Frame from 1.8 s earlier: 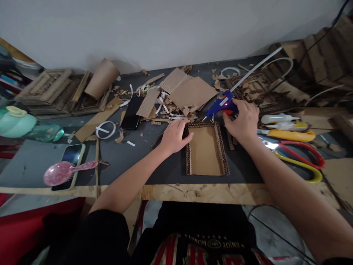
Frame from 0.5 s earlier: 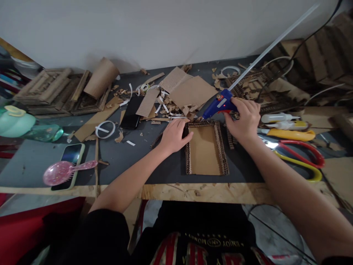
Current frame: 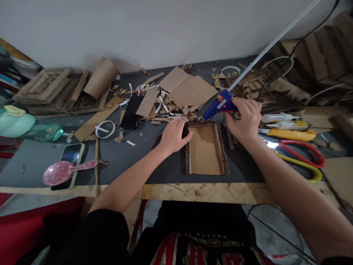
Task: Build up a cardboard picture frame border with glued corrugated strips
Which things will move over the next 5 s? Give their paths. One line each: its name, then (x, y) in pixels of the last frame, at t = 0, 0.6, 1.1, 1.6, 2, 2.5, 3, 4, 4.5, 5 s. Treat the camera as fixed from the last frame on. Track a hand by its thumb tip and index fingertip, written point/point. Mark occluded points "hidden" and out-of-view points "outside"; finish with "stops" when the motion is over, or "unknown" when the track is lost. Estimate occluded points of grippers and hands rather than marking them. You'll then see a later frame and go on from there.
blue hot glue gun: (222, 104) (221, 107) (223, 106) (225, 106) (231, 99) (225, 102) (224, 104) (232, 101) (240, 100) (240, 100)
cardboard picture frame with corrugated border: (206, 149) (206, 149) (206, 148) (206, 148) (206, 148) (206, 148) (206, 149) (206, 148) (206, 155) (205, 157)
left hand: (190, 131)/(188, 122) (191, 131)/(189, 122) (190, 131)/(189, 122) (190, 131)/(189, 122) (190, 131)/(189, 123) (190, 130)/(188, 124) (190, 131)/(188, 123) (190, 131)/(189, 122) (192, 135)/(192, 127) (195, 131)/(193, 129)
right hand: (226, 112)/(226, 100) (228, 113)/(222, 103) (233, 110)/(225, 102) (229, 112)/(226, 101) (230, 110)/(234, 94) (229, 111)/(228, 96) (231, 110)/(226, 98) (224, 111)/(227, 95) (206, 129)/(201, 127) (205, 130)/(201, 130)

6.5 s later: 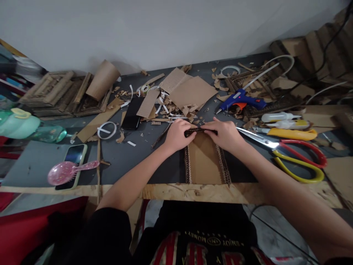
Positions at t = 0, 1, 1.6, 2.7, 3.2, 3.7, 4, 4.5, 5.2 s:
left hand: (194, 132)/(196, 129) (189, 132)/(191, 128) (191, 132)/(193, 126) (188, 130)/(190, 128) (187, 131)/(190, 128) (189, 131)/(191, 127) stops

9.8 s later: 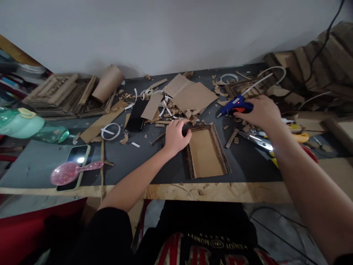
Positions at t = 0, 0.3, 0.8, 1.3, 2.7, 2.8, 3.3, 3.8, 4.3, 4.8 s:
blue hot glue gun: (237, 105) (246, 95) (230, 117) (229, 116) (226, 117) (226, 117) (226, 117) (230, 116) stops
left hand: (188, 130)/(189, 123) (190, 132)/(191, 121) (190, 131)/(193, 124) (191, 131)/(199, 129) (192, 131)/(197, 132) (191, 131)/(197, 132) (191, 131)/(196, 133) (191, 131)/(197, 131) stops
right hand: (234, 113)/(244, 105) (238, 105)/(250, 96) (226, 123)/(232, 115) (226, 122)/(232, 118) (228, 123)/(228, 116) (228, 123)/(228, 116) (229, 123)/(228, 116) (232, 122)/(231, 115) stops

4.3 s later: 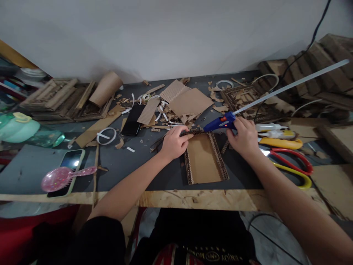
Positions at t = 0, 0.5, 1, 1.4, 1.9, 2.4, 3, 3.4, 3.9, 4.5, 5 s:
blue hot glue gun: (223, 122) (224, 123) (225, 124) (236, 115) stops
left hand: (185, 137)/(193, 136) (185, 137)/(193, 135) (185, 137)/(193, 135) (185, 136)/(192, 135) (186, 135)/(190, 129) (187, 135)/(192, 130) (187, 137)/(191, 134) stops
right hand: (228, 128)/(226, 121) (229, 128)/(225, 119) (230, 128)/(226, 119) (233, 123)/(243, 107) (241, 120)/(252, 106) (226, 128)/(222, 118) (204, 136)/(199, 132) (205, 136)/(201, 135) (204, 137)/(200, 135) (203, 136)/(199, 134) (195, 136)/(193, 134)

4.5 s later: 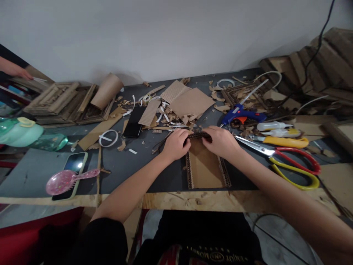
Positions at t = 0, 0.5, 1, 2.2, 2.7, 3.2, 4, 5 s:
cardboard picture frame with corrugated border: (207, 162) (207, 161) (208, 161) (206, 160) (204, 158) (204, 157) (201, 155) (201, 155)
small corrugated cardboard piece: (150, 113) (150, 113) (150, 113) (150, 113) (150, 113) (150, 113) (150, 113) (143, 122)
large corrugated cardboard sheet: (176, 93) (176, 93) (176, 93) (176, 93) (176, 93) (176, 93) (178, 80) (177, 100)
left hand: (187, 139)/(193, 135) (188, 139)/(192, 134) (188, 139)/(192, 134) (190, 137)/(192, 128) (193, 135)/(195, 132) (187, 127)/(192, 121) (171, 104)/(176, 95) (142, 120)/(144, 120)
right hand: (204, 137)/(201, 134) (197, 136)/(194, 135) (204, 135)/(201, 134) (219, 144)/(217, 141) (218, 146)/(214, 143) (218, 144)/(214, 140) (218, 144)/(214, 140) (227, 180)/(224, 169)

